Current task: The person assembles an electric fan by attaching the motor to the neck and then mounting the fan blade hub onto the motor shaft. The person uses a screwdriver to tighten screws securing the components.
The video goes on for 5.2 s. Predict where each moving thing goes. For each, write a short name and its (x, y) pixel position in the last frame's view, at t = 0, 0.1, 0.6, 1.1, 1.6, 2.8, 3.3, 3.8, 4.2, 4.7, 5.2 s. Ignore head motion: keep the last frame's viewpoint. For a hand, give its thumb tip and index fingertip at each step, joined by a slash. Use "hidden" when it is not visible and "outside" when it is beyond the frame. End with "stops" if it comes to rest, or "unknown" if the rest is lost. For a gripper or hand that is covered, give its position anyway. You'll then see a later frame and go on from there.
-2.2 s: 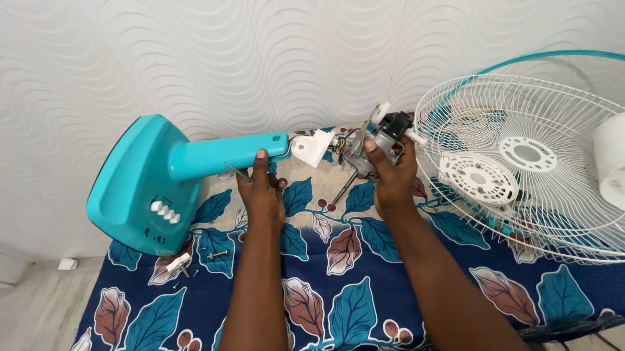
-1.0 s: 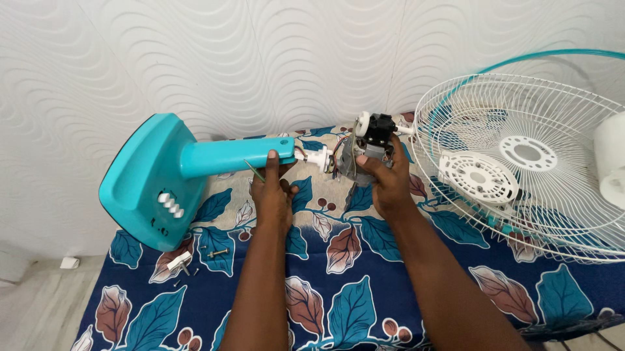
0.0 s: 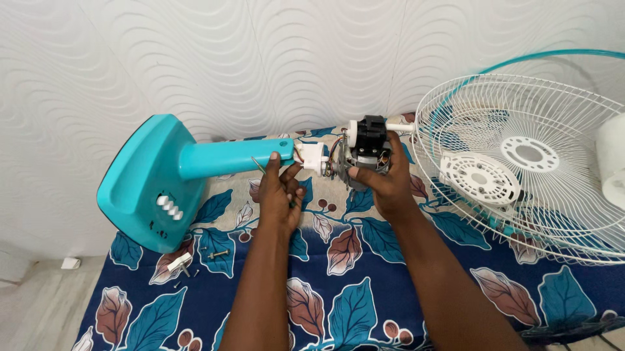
fan motor with white bracket: (365, 151) (366, 151) (365, 151) (366, 153) (359, 158) (356, 167) stops
green screwdriver: (262, 169) (260, 168) (263, 166) (262, 168) (261, 170) (267, 172) (268, 172) (270, 176) stops
left hand: (273, 155)/(286, 158) (271, 153)/(286, 157) (271, 152)/(292, 158) (277, 156)/(292, 164) (269, 155)/(298, 157) (284, 162)/(289, 175) (291, 160)/(293, 171) (298, 166)/(293, 173) (292, 168)/(293, 170) (301, 164)/(295, 170) (298, 170)/(293, 166)
right hand: (354, 173)/(364, 133) (354, 172)/(365, 132) (359, 168)/(365, 134) (357, 175)/(366, 130) (354, 173)/(358, 136) (355, 153)/(363, 153) (353, 150)/(363, 153) (358, 148)/(365, 155) (359, 149)/(364, 155) (356, 149)/(366, 152) (353, 151)/(364, 155)

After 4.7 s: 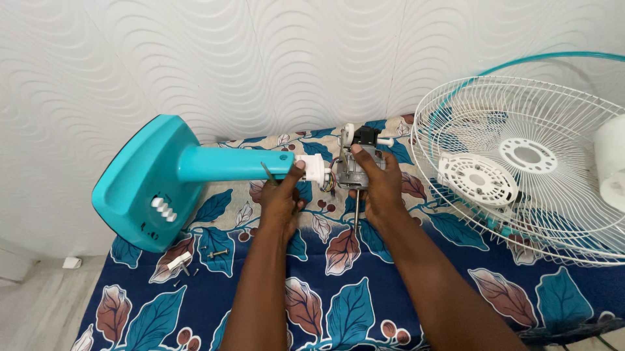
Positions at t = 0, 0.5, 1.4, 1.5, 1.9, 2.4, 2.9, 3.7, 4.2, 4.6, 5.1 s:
turquoise fan base with neck: (175, 173) (175, 173) (176, 175) (175, 175) (175, 174) (179, 175) (185, 175) (192, 173) (194, 172) (198, 170) (200, 171)
fan motor with white bracket: (356, 165) (357, 166) (345, 170) (353, 153) stops
left hand: (302, 164)/(295, 170) (299, 170)/(294, 166) (300, 172)/(292, 178) (300, 173)/(294, 178) (295, 172)/(290, 174) (285, 163)/(295, 175) (288, 163)/(299, 178) (303, 168)/(301, 177) (298, 164)/(302, 176) (296, 164)/(302, 178) (299, 165)/(300, 184)
right hand: (357, 149)/(367, 152) (353, 151)/(365, 155) (325, 182)/(336, 147) (321, 210)/(318, 154) (316, 191)/(321, 154) (319, 189)/(326, 157) (318, 189)/(325, 160) (317, 189)/(321, 163) (320, 194)/(323, 162) (316, 193)/(324, 170) (316, 191)/(327, 180)

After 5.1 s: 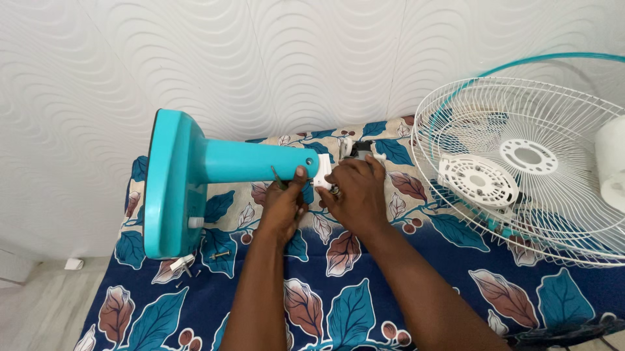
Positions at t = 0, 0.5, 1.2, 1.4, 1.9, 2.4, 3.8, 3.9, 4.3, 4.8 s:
green screwdriver: (279, 181) (280, 180) (274, 193) (280, 203) (296, 234) stops
long metal bolt: (221, 255) (221, 255) (221, 255) (221, 255) (259, 221) (299, 186) (304, 182) stops
left hand: (300, 166)/(302, 184) (301, 167)/(304, 178) (296, 195)/(281, 190) (291, 222)/(274, 199) (225, 253)/(214, 240) (305, 187)/(302, 184) (297, 179)/(302, 183) stops
right hand: (318, 192)/(329, 180) (313, 190)/(308, 161) (312, 188)/(307, 164) (312, 188)/(307, 164) (310, 187)/(307, 165) (310, 192)/(315, 155) (307, 190)/(314, 170) (309, 187)/(315, 178) (310, 191)/(316, 169) (313, 188)/(315, 169)

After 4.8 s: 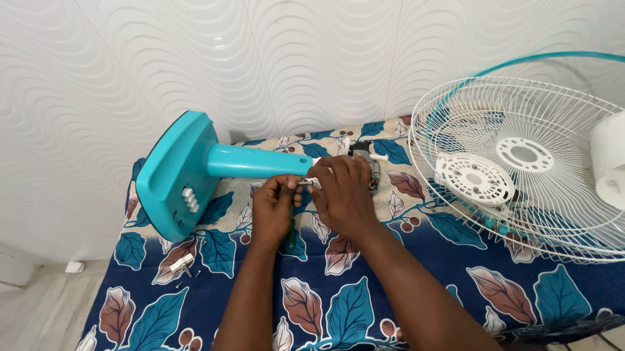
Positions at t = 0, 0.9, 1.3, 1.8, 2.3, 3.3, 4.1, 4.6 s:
long metal bolt: (305, 182) (303, 183) (305, 181) (304, 181) (308, 175) (321, 166) (325, 163) (320, 165)
left hand: (294, 180)/(301, 183) (282, 173)/(296, 195) (280, 175)/(297, 191) (286, 178)/(289, 186) (271, 189)/(269, 186) (291, 165)/(284, 159) (294, 163)/(292, 159) (305, 167)/(300, 165)
right hand: (310, 188)/(312, 170) (315, 185)/(312, 180) (313, 182)/(314, 177) (315, 182)/(316, 177) (317, 180)/(318, 176) (325, 174)/(326, 167) (331, 170)/(332, 163) (324, 177)/(325, 171)

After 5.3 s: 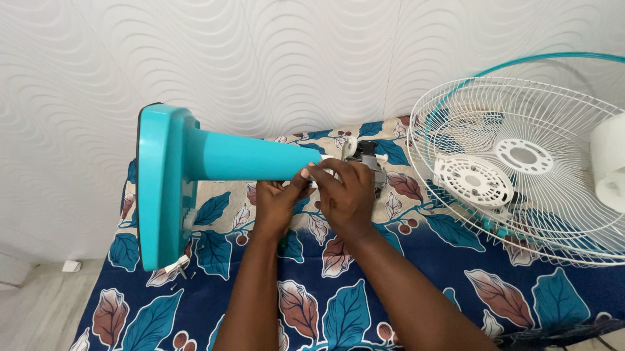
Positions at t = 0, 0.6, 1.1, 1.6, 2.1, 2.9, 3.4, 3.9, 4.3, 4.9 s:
green screwdriver: (283, 244) (283, 244) (283, 244) (283, 244) (283, 244) (283, 244) (283, 244) (283, 244) (283, 244) (294, 236)
left hand: (306, 170)/(302, 167) (303, 170)/(301, 169) (279, 178)/(281, 176) (266, 187)/(265, 183) (294, 180)/(290, 176) (286, 175)/(293, 170) (279, 163)/(292, 167) (289, 162)/(293, 159) stops
right hand: (318, 178)/(311, 167) (307, 188)/(310, 163) (313, 189)/(306, 163) (312, 189)/(306, 163) (312, 189)/(305, 164) (312, 188)/(308, 163) (311, 188)/(305, 164) (311, 191)/(306, 165) (310, 190)/(304, 165) (293, 247)/(290, 231)

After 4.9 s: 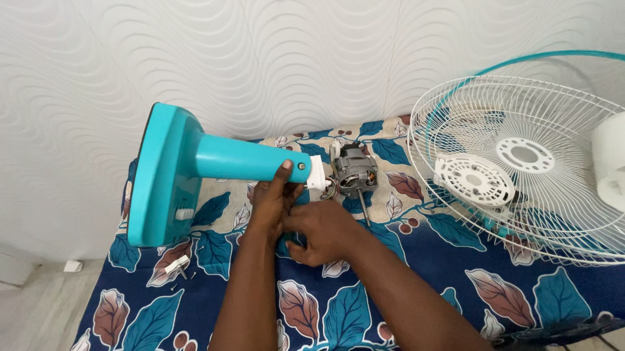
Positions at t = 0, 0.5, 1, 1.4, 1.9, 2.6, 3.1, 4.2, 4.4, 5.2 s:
green screwdriver: (292, 237) (286, 238) (283, 217) (326, 171) (326, 171) (314, 171) (320, 170) (319, 174) (320, 169) (321, 169)
right hand: (292, 249)/(289, 232) (296, 247)/(285, 229) (288, 224)/(279, 207) (317, 174)/(323, 163) (319, 174)/(323, 162) (309, 180)/(312, 156) (318, 178)/(325, 150) (307, 178)/(315, 148) (322, 179)/(329, 149) (325, 179)/(331, 148)

